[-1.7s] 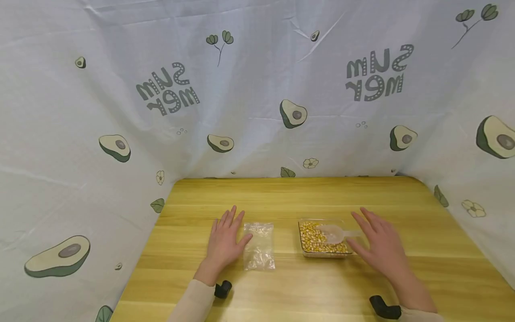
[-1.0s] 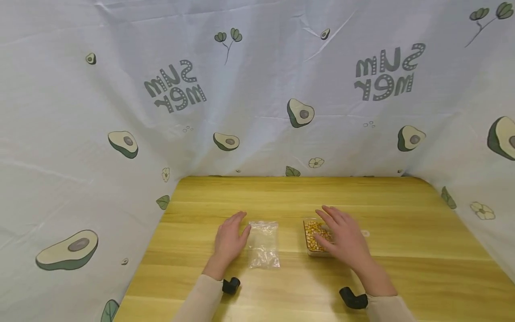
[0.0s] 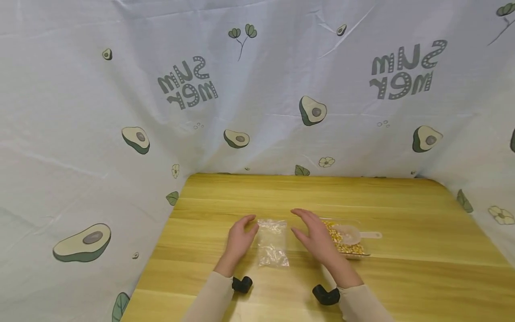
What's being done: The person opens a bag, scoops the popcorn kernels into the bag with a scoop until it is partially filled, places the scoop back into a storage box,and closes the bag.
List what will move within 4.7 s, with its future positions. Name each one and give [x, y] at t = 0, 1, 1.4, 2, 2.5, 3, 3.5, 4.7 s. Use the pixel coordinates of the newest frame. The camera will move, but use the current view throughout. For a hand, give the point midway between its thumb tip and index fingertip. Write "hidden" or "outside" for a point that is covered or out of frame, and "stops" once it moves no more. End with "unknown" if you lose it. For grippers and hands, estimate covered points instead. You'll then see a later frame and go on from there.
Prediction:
clear plastic zip bag: [273, 243] [273, 243] [273, 242] [271, 246] [270, 247] [268, 245] [273, 241] [298, 225]
left hand: [266, 221] [268, 222] [269, 223] [269, 227] [269, 229] [270, 225] [277, 220] [295, 219]
right hand: [301, 222] [296, 224] [297, 225] [294, 229] [294, 231] [290, 229] [288, 222] [306, 221]

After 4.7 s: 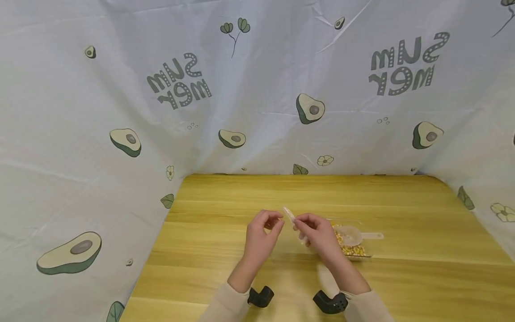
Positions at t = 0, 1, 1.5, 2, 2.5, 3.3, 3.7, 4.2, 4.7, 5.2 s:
clear plastic zip bag: [296, 227] [297, 234] stops
left hand: [293, 221] [307, 230] [309, 231] [305, 228] [306, 230] [306, 230] [305, 231] [303, 230] [297, 231] [297, 235]
right hand: [304, 223] [307, 230] [306, 233] [307, 233] [305, 232] [305, 231] [306, 232] [312, 230] [320, 228] [319, 227]

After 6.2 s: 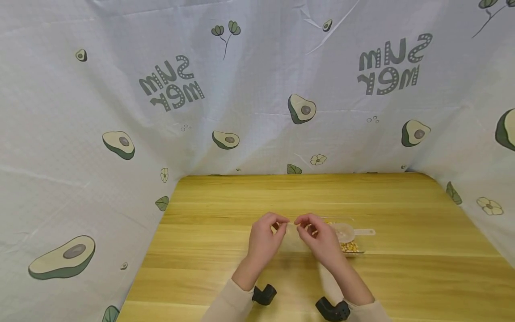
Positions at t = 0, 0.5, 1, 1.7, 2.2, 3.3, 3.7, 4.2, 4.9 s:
right hand: [307, 228] [308, 230] [314, 230] [314, 236] [312, 235] [311, 226] [310, 226] [317, 224] [356, 220]

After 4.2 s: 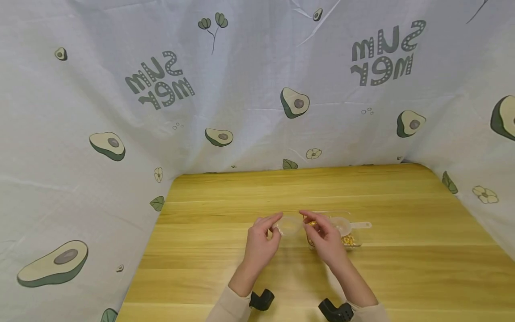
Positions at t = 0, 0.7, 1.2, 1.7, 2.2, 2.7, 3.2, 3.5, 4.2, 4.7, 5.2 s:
right hand: [312, 220] [352, 215] [379, 217] [374, 221] [372, 224] [373, 225] [375, 227] [373, 228] [375, 230] [379, 229] [381, 231]

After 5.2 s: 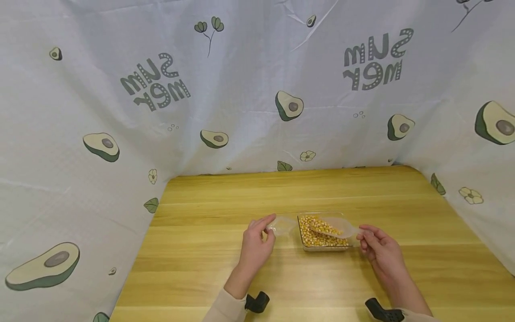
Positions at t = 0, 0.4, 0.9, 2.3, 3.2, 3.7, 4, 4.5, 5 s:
translucent plastic scoop: [338, 228] [338, 226] [331, 220] [305, 221] [305, 222] [307, 221] [308, 221] [321, 217] [334, 216]
left hand: [283, 224] [285, 225] [286, 225] [290, 224] [291, 223] [291, 223] [291, 223] [294, 220] [288, 218]
right hand: [373, 231] [373, 228] [368, 222] [341, 220] [342, 218] [344, 218] [346, 219] [362, 217] [374, 218]

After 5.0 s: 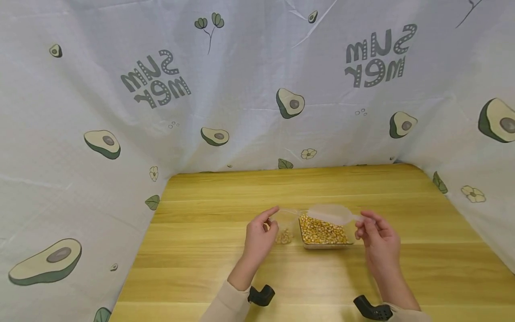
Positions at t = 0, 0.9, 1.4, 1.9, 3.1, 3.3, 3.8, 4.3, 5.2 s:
translucent plastic scoop: [334, 215] [343, 228] [345, 226] [338, 227] [333, 228] [333, 228] [333, 226] [335, 225] [325, 217]
right hand: [374, 216] [379, 224] [379, 223] [371, 229] [363, 228] [364, 229] [367, 228] [371, 227] [361, 218]

